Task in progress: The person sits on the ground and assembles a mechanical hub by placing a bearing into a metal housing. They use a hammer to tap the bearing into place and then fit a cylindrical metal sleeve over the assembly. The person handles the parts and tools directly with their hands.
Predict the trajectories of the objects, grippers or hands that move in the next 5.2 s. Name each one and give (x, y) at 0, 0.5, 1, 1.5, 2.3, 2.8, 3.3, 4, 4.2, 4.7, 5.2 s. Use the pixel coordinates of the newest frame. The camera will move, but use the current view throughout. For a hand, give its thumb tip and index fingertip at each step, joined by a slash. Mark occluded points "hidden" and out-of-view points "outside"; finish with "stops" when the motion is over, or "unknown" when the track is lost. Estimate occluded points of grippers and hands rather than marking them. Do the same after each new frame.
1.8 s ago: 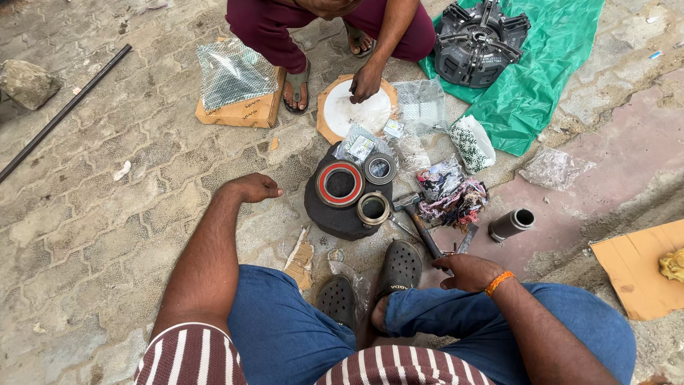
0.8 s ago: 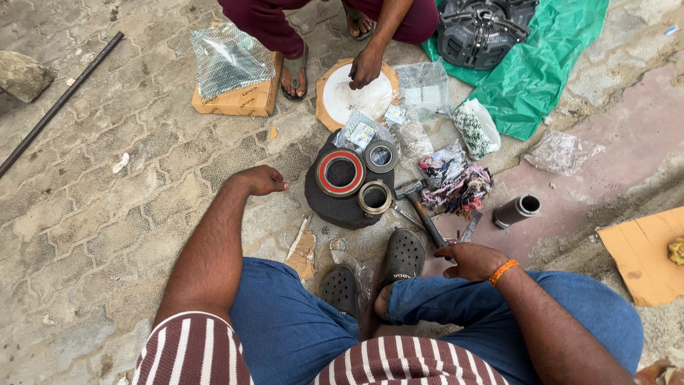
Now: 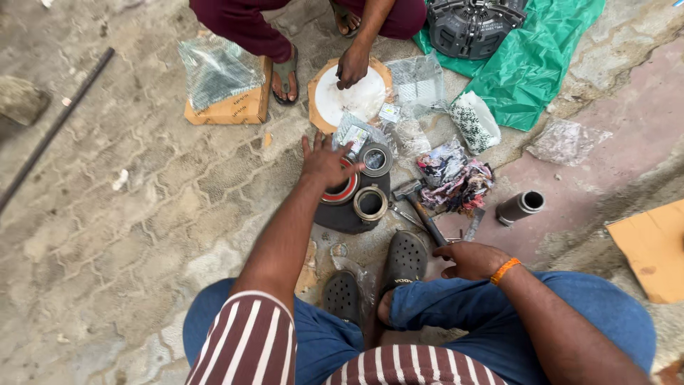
left hand: (366, 166)/(351, 142) (384, 175)/(371, 144) (310, 194)/(299, 169) (308, 203)/(300, 176) (337, 180)/(328, 152) (321, 205)/(321, 191) (313, 221)/(309, 205) (306, 221)/(298, 206) (308, 221)/(299, 205) (330, 214)/(330, 191) (333, 231)/(332, 211)
right hand: (446, 276)/(436, 254) (447, 274)/(436, 249) (439, 272)/(432, 251) (428, 260)/(422, 243) (473, 192)/(460, 156) (447, 192)/(438, 172) (443, 241)/(437, 229) (438, 256)/(432, 236) (442, 258)/(439, 238) (447, 247)/(443, 231) (400, 187)/(384, 166)

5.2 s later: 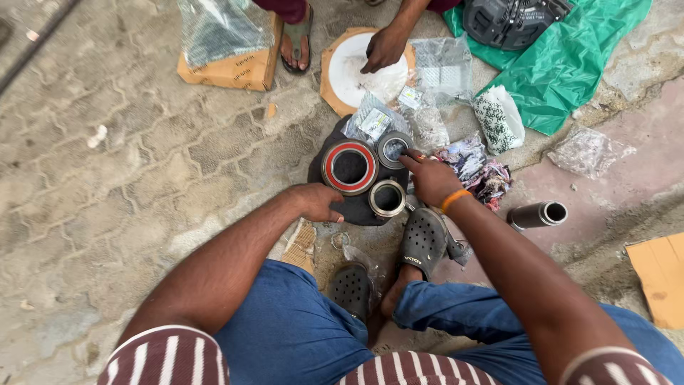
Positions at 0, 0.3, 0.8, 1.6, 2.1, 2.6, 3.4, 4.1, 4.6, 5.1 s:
small steel bearing: (394, 149) (400, 154) (473, 192) (487, 206) stops
short flanged metal hub sleeve: (387, 199) (387, 199) (387, 199) (387, 199) (392, 196) (395, 197) (344, 167) stops
left hand: (339, 221)/(339, 199) (338, 220)/(336, 197) (328, 217)/(326, 193) (341, 218)/(340, 193) (342, 219)/(340, 195) (383, 239)/(385, 164) (352, 188)/(338, 158) (356, 176)/(332, 162) stops
right hand: (417, 182)/(402, 157) (416, 177)/(395, 157) (463, 186)/(464, 185) (397, 221)/(401, 178) (383, 217)/(394, 175) (436, 184)/(392, 189) (413, 259)/(417, 238) (409, 275)/(410, 255) stops

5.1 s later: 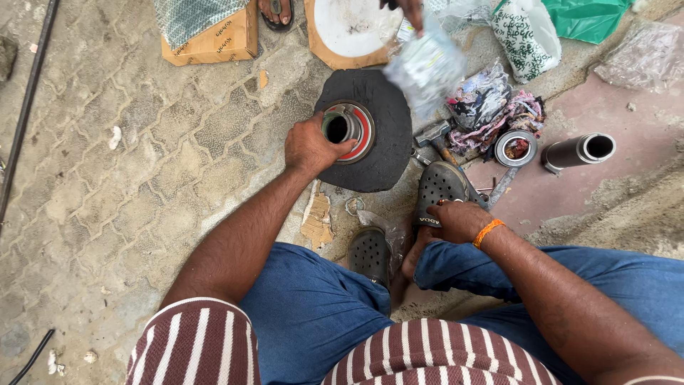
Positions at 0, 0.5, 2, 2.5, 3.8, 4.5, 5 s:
short flanged metal hub sleeve: (339, 128) (340, 128) (352, 122) (352, 121) (337, 129) stops
steel hammer with wooden handle: (446, 153) (452, 157) (399, 138) (387, 119) (515, 160) (571, 163) (570, 158)
multicoloured bundle of cotton rags: (493, 113) (493, 113) (493, 113) (493, 113) (493, 113) (493, 113) (483, 99)
left hand: (353, 144)/(327, 125) (358, 151)/(319, 109) (379, 134)/(331, 113) (379, 134)/(332, 113) (342, 116)/(281, 111) (518, 148)/(537, 132) (501, 121)/(496, 115)
right hand: (431, 236)/(431, 214) (473, 198)/(472, 177) (403, 159)/(412, 165) (392, 144)/(402, 141) (510, 150)/(501, 171) (553, 185)/(559, 194) (546, 174)/(555, 186)

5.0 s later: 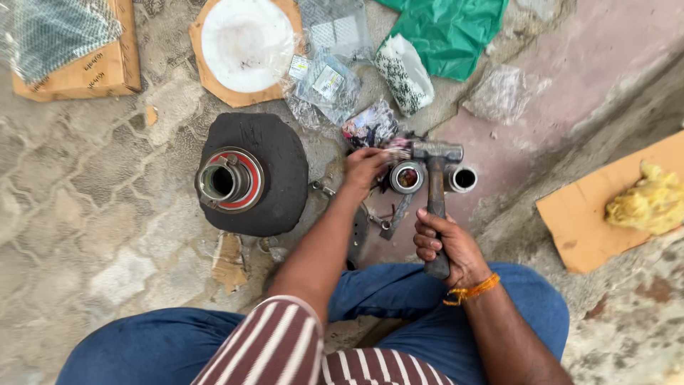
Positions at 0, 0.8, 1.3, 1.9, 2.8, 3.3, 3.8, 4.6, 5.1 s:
steel hammer with wooden handle: (436, 198) (412, 206) (377, 233) (371, 220) (434, 185) (427, 173) (414, 180) (397, 216) (389, 222)
multicoloured bundle of cotton rags: (374, 134) (373, 155) (377, 147) (362, 143) (383, 150) (385, 136) stops
dark wooden block: hidden hidden hidden hidden hidden hidden hidden outside (169, 188)
left hand: (392, 153)/(388, 147) (367, 119)/(374, 143) (332, 143)/(349, 149) (329, 151)/(334, 158) (360, 161)/(361, 159) (329, 150)/(312, 113) outside (6, 315)/(92, 289) (180, 245)/(180, 228)
right hand: (423, 210)/(431, 220) (405, 236)/(408, 234) (373, 272)/(384, 267) (372, 261)/(383, 252) (415, 217)/(429, 228) (387, 193)/(398, 195) (398, 208)/(408, 209) (383, 240)/(392, 242) (376, 251)/(387, 250)

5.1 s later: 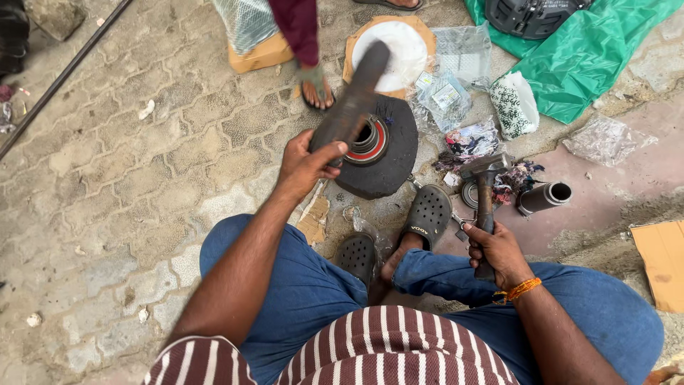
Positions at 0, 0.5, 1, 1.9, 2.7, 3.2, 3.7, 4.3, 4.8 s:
steel hammer with wooden handle: (484, 203) (495, 188) (459, 206) (450, 145) (384, 110) (380, 117) (396, 74) (406, 53) (410, 112)
dark wooden block: (351, 104) (393, 186) (416, 206) (378, 128) (373, 124) stops
left hand: (343, 145)/(337, 141) (393, 190)/(387, 166) (436, 229)/(410, 182) (401, 143)/(389, 153) (392, 132)/(398, 148) (391, 130)/(400, 145) (393, 131)/(402, 145) (395, 130)/(402, 142) (396, 131)/(397, 146)
right hand: (465, 225)/(474, 229) (466, 219)/(474, 208) (446, 231)/(444, 219) (441, 186)/(448, 181) (398, 130)/(403, 139) (393, 137)/(400, 149) (401, 114)/(400, 107) (423, 101)/(415, 79) (420, 132)/(418, 130)

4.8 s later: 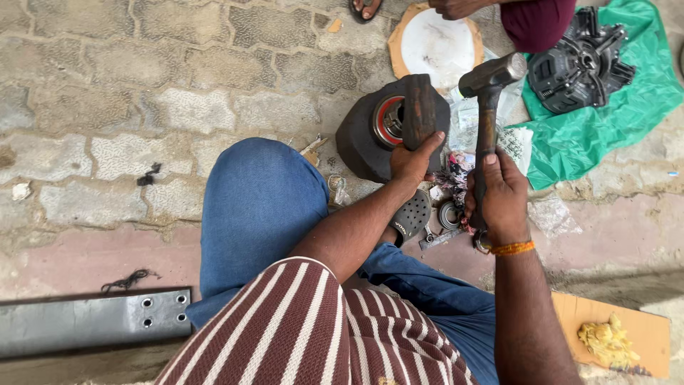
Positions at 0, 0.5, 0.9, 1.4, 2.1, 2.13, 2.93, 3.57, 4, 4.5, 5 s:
steel hammer with wooden handle: (486, 130) (623, 175) (482, 146) (645, 258) (516, 172) (523, 172) (466, 226) hidden hidden (605, 234) (605, 234)
dark wooden block: (419, 113) (419, 114) (426, 121) (421, 114) (424, 122) (425, 121) (431, 140) (554, 235) (551, 253) (533, 248) (550, 299)
left hand: (442, 133)/(425, 145) (449, 151)/(436, 151) (449, 161)/(435, 159) (447, 153)/(437, 158) (445, 152)/(438, 153) (443, 149)/(437, 151) (404, 112)/(437, 154) (464, 153)/(522, 246) (462, 175)/(504, 242) (503, 206)/(477, 223) (444, 195)/(569, 184)
right hand: (490, 154)/(479, 149) (651, 189)/(595, 189) (482, 168)/(473, 176) (673, 236)/(646, 221) (517, 193)/(500, 201) (520, 198)/(502, 204) (443, 233)/(443, 233) (424, 243)/(432, 215) (456, 211)/(464, 201) (588, 257)/(564, 217) (546, 320)/(552, 259)

